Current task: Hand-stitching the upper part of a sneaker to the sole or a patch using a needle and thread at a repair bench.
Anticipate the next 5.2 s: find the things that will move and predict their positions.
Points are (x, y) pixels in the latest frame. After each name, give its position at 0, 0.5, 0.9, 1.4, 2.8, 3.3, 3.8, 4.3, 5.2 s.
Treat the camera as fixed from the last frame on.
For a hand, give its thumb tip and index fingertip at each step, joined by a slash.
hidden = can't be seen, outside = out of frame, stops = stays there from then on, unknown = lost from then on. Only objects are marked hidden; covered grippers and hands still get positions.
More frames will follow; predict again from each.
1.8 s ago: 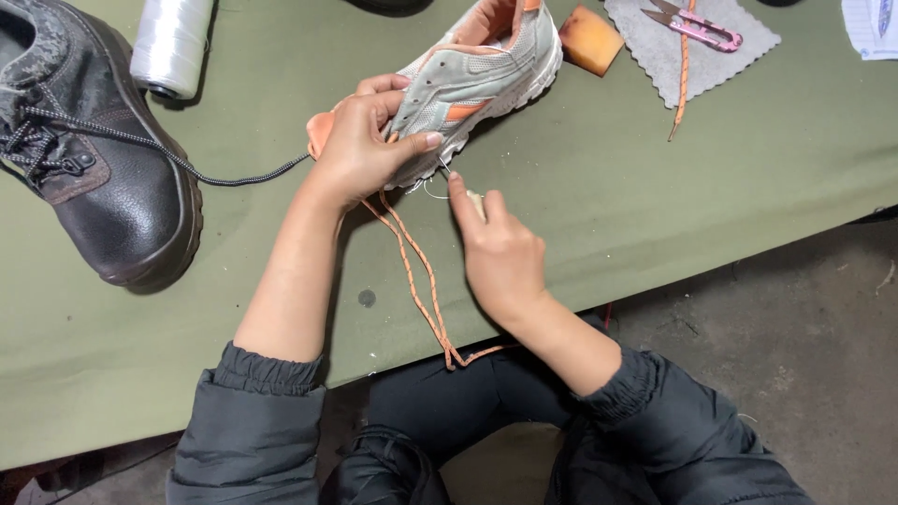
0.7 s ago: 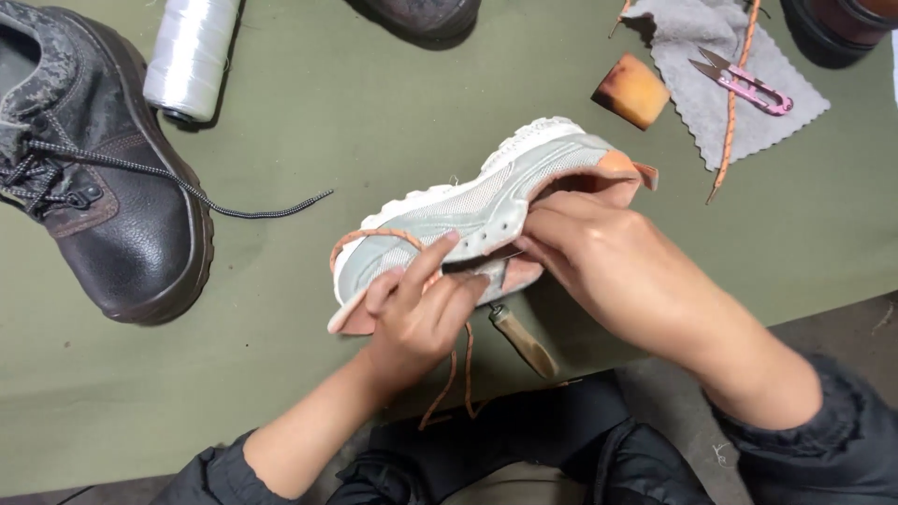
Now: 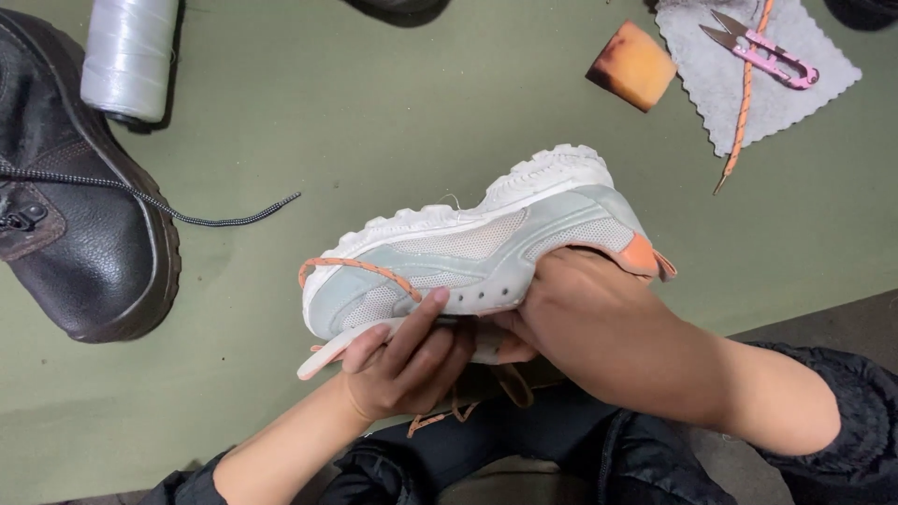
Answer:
grey and orange sneaker: (477, 260) (474, 258) (462, 269) (458, 279) (428, 278) (453, 312) (421, 283) (435, 286) (439, 299)
white stitching thread: hidden hidden hidden (529, 324) (548, 318) (552, 372) (526, 311) (547, 306) (432, 440)
left hand: (450, 338)/(465, 332) (446, 333)/(459, 327) (437, 339)/(441, 338) (406, 338)/(422, 346) (361, 381)/(391, 393) (374, 400)/(397, 416) (355, 375)/(390, 393) (389, 375)/(414, 392) (381, 391)/(401, 395)
right hand: (519, 310)/(518, 328) (506, 328)/(505, 307) (488, 311)/(484, 312) (513, 407)/(510, 391) (515, 367)/(523, 363) (504, 358)/(507, 361) (511, 368)/(509, 367) (550, 325)/(553, 324) (442, 501)/(439, 489)

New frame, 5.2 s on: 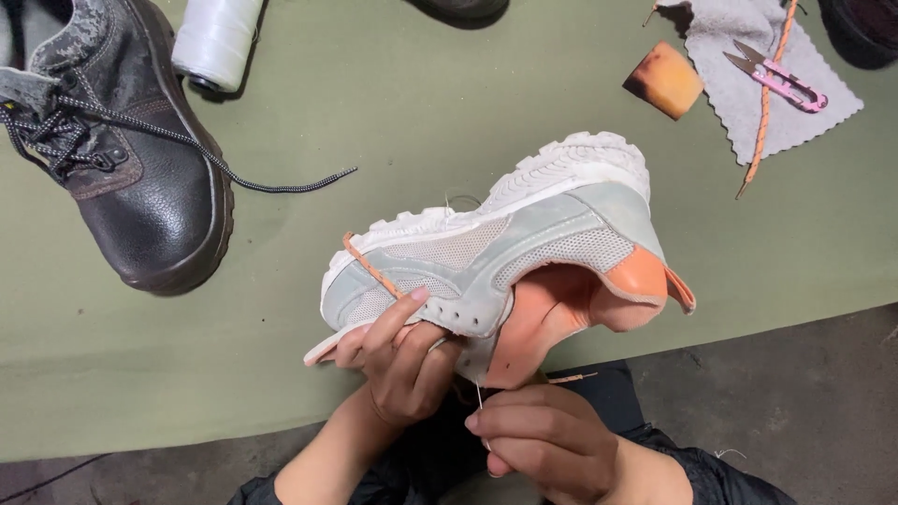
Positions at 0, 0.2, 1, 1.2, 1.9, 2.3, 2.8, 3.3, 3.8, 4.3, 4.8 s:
grey and orange sneaker: (498, 264) (499, 262) (479, 256) (474, 257) (510, 119) (515, 117) (507, 109) (510, 107) (511, 107) (513, 117) (514, 114)
wooden-handled stitching awl: hidden hidden hidden hidden (522, 234) (523, 242) (540, 275) (540, 250) (536, 246) (532, 232) (525, 214)
white stitching thread: (480, 400) (472, 396) (466, 385) (466, 386) (479, 231) stops
left hand: (444, 342)/(454, 354) (436, 333)/(444, 366) (400, 341)/(428, 361) (400, 341)/(426, 362) (505, 182)/(475, 147) (505, 179)/(470, 138) (504, 165)/(466, 127) (504, 165)/(472, 124) (507, 164)/(461, 146) (507, 172)/(491, 148) (508, 171)/(484, 157)
right hand: (496, 449)/(491, 440) (477, 451)/(479, 441) (508, 373)/(516, 371) (505, 372)/(518, 379) (520, 250)/(523, 230) (524, 247)/(514, 233) (540, 280)/(530, 266) (538, 255)/(532, 235) (532, 251)/(527, 229) (522, 226)/(512, 208) (519, 209)/(501, 195)

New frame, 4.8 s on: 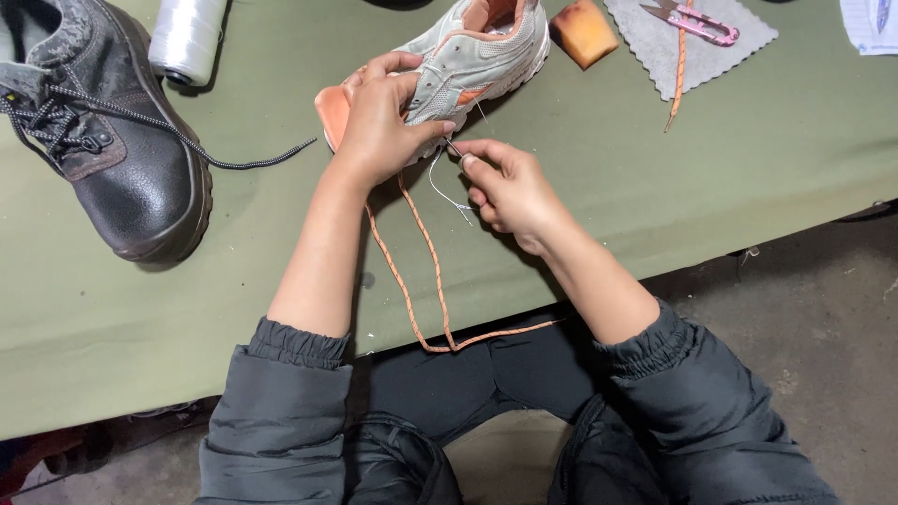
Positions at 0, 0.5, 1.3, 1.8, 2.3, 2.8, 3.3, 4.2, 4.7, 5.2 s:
grey and orange sneaker: (449, 76) (449, 75) (435, 144) (451, 174) (443, 180) (446, 179) (445, 176) (416, 139) (413, 142) (420, 143)
wooden-handled stitching awl: (466, 160) (458, 166) (457, 220) (457, 220) (457, 220) (457, 220) hidden hidden hidden hidden
left hand: (453, 129)/(428, 118) (451, 133)/(402, 131) (422, 190)/(421, 198) (415, 225)/(415, 240) (401, 226)/(402, 251) (404, 217)/(409, 245) (389, 218)/(403, 251) (293, 255)/(347, 264) (299, 258)/(337, 282) (320, 248)/(355, 267)
right hand: (467, 163)/(452, 155) (469, 180)/(461, 151) (478, 204)/(472, 193) (474, 252)/(458, 242) (472, 265)/(449, 256) (464, 253)/(459, 243) (448, 284)/(463, 273) (472, 267)/(483, 277) (515, 306)/(521, 307) (529, 325)/(529, 318)

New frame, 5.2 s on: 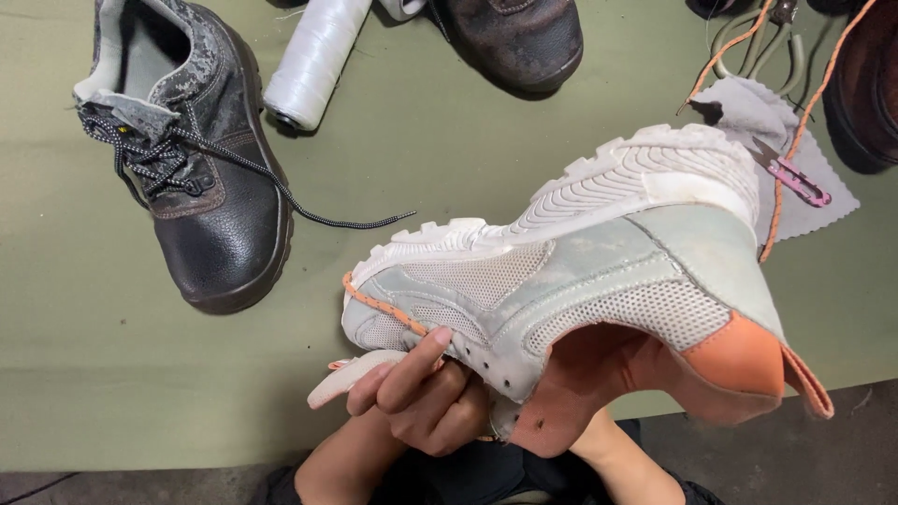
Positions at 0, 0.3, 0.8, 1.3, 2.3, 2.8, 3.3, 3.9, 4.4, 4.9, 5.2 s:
grey and orange sneaker: (575, 288) (565, 284) (541, 272) (551, 279) (545, 195) (552, 211) (546, 211) (551, 215) (560, 226) (595, 237) (582, 223)
wooden-handled stitching awl: hidden hidden hidden hidden (553, 306) (564, 328) (570, 331) (569, 327) (570, 331) (566, 326) (566, 322)
white stitching thread: hidden hidden (538, 401) (526, 384) (493, 321) (493, 321) (493, 321) (493, 321) (528, 217) (544, 233) (530, 212)
left hand: (459, 382)/(473, 392) (456, 374)/(469, 397) (497, 346)/(500, 361) (506, 341)/(505, 358) (533, 239)/(513, 222) (542, 232)/(516, 230) (538, 263)/(511, 229) (533, 246)/(516, 236) (521, 211)/(514, 233) (545, 249)/(537, 271) (524, 241)/(524, 273)
right hand: (574, 422)/(571, 411) (593, 394)/(583, 373) (560, 371)/(545, 379) (550, 393)/(527, 395) (541, 305)/(527, 287) (543, 316)/(534, 296) (549, 318)/(535, 291) (548, 318)/(535, 293) (549, 320)/(535, 278) stops

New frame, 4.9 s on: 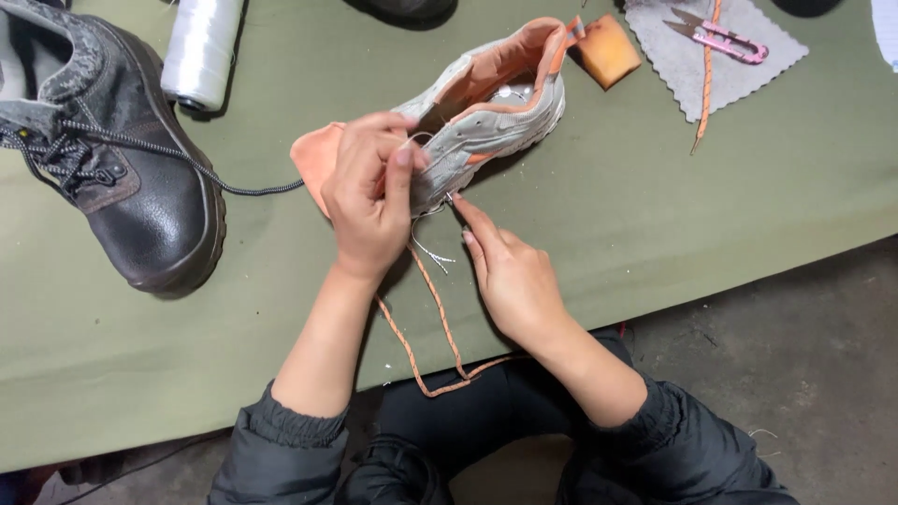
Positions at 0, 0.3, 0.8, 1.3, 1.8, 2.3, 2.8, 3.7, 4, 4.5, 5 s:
wooden-handled stitching awl: (464, 226) (464, 225) (469, 223) (468, 224) (468, 223) (464, 223) (465, 226) (476, 232) (476, 233) (478, 237) (482, 239)
white stitching thread: (421, 137) (414, 125) (434, 256) stops
left hand: (402, 143)/(417, 175) (398, 148)/(415, 184) (440, 204)/(423, 131) (439, 187)/(418, 142) (443, 182)/(419, 137) (440, 178)/(419, 137) (444, 173)/(419, 129) (446, 176)/(414, 127) stops
right hand: (470, 234)/(452, 201) (469, 236)/(451, 200) (471, 235)/(459, 207) (471, 237)/(462, 218) (470, 235)/(458, 217) (469, 238)/(459, 215) (473, 242)/(470, 209) (482, 244)/(474, 223) (480, 246)/(473, 225) (483, 245)/(472, 228) (487, 247)/(475, 234)

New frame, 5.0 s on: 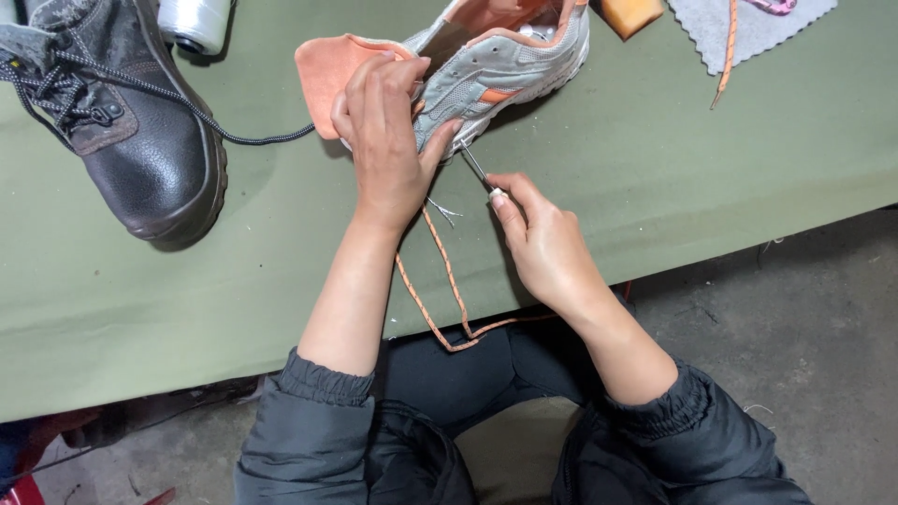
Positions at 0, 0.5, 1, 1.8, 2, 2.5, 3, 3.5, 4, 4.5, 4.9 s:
wooden-handled stitching awl: (494, 191) (495, 195) (494, 170) (506, 163) (508, 166) (508, 167) (508, 166) (508, 162) (502, 142) (502, 130) (495, 136)
left hand: (457, 117)/(423, 67) (456, 118)/(426, 71) (433, 98)/(406, 67) (457, 156)/(431, 164) (446, 153)/(430, 166) stops
right hand: (499, 198)/(486, 187) (500, 202)/(488, 189) (519, 193)/(503, 166) (522, 181)/(511, 163) (522, 183)/(509, 162) (521, 181)/(508, 163) (521, 181)/(506, 162) (520, 178)/(505, 158) (527, 142)/(512, 138) (525, 128)/(503, 125) (514, 140)/(493, 134)

